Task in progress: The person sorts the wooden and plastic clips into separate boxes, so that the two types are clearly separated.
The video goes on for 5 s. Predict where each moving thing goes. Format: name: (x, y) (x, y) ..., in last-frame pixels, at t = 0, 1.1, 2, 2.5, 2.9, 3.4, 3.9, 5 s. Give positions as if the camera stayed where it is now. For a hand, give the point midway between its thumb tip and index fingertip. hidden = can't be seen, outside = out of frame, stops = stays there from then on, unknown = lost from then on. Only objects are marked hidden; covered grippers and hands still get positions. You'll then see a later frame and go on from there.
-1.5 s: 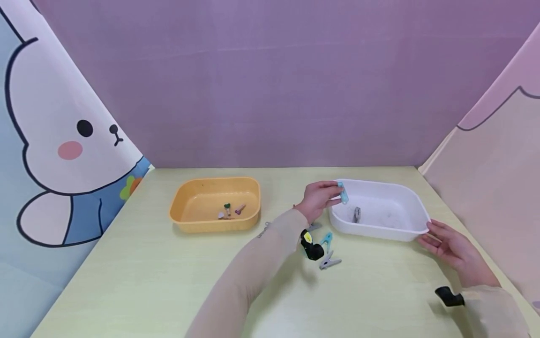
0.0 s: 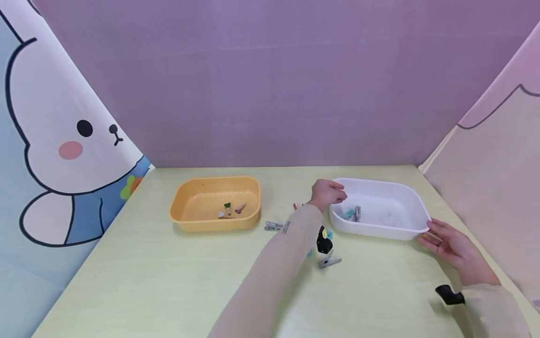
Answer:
grey plastic clothespin: (273, 226) (273, 226) (273, 226) (273, 226) (274, 227) (275, 227) (274, 224) (296, 207)
left hand: (344, 193) (343, 189) (304, 201) (289, 216) (283, 224) (278, 227) (281, 224) (297, 201)

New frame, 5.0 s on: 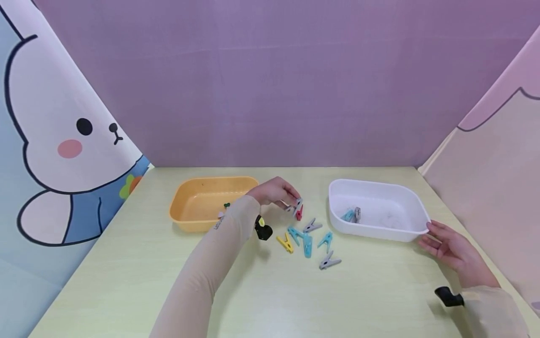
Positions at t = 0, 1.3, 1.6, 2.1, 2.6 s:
grey plastic clothespin: (296, 207) (325, 190) (332, 190) (340, 193) (343, 196)
left hand: (298, 202) (324, 185) (330, 185) (339, 188) (343, 192)

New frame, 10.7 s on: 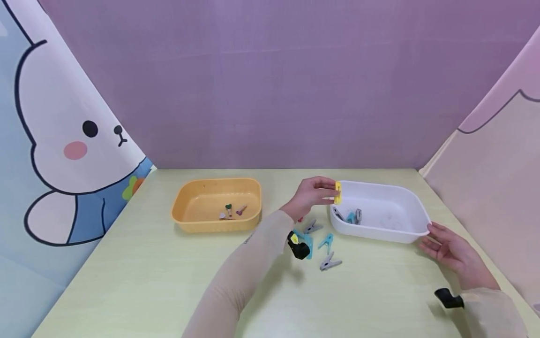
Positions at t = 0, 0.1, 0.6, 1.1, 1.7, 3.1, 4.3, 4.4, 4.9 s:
yellow plastic clothespin: (337, 192) (339, 192) (347, 196) (347, 200) (342, 207) stops
left hand: (337, 188) (338, 189) (345, 192) (345, 196) (345, 197) (327, 196) (302, 216) stops

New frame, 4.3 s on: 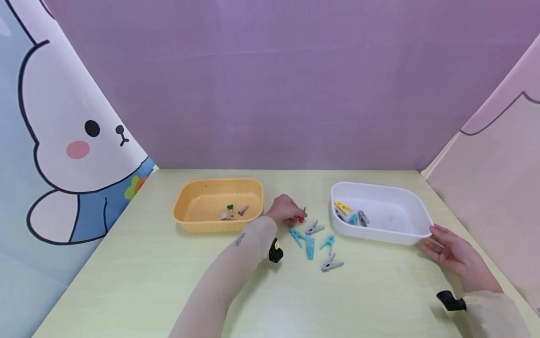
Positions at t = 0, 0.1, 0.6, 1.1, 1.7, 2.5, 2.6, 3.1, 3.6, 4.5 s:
red plastic clothespin: (301, 215) (301, 215) (302, 214) (301, 214) (306, 202) (320, 189) (323, 189) (335, 190) (344, 192) (351, 200)
left hand: (303, 217) (303, 218) (301, 218) (301, 218) (305, 204) (319, 191) (321, 191) (333, 192) (345, 196) (351, 201)

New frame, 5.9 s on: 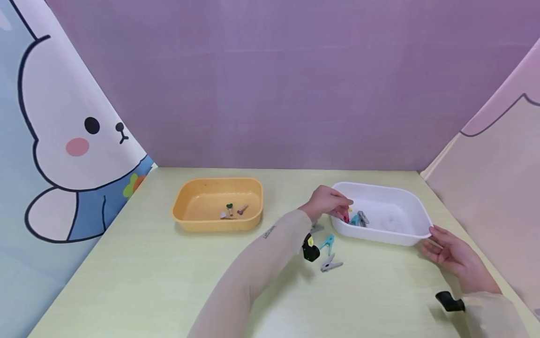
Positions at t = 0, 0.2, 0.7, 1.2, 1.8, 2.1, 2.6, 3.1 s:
left hand: (351, 204) (350, 205) (333, 212) (314, 222) (304, 233) (300, 239) (299, 239) (299, 232)

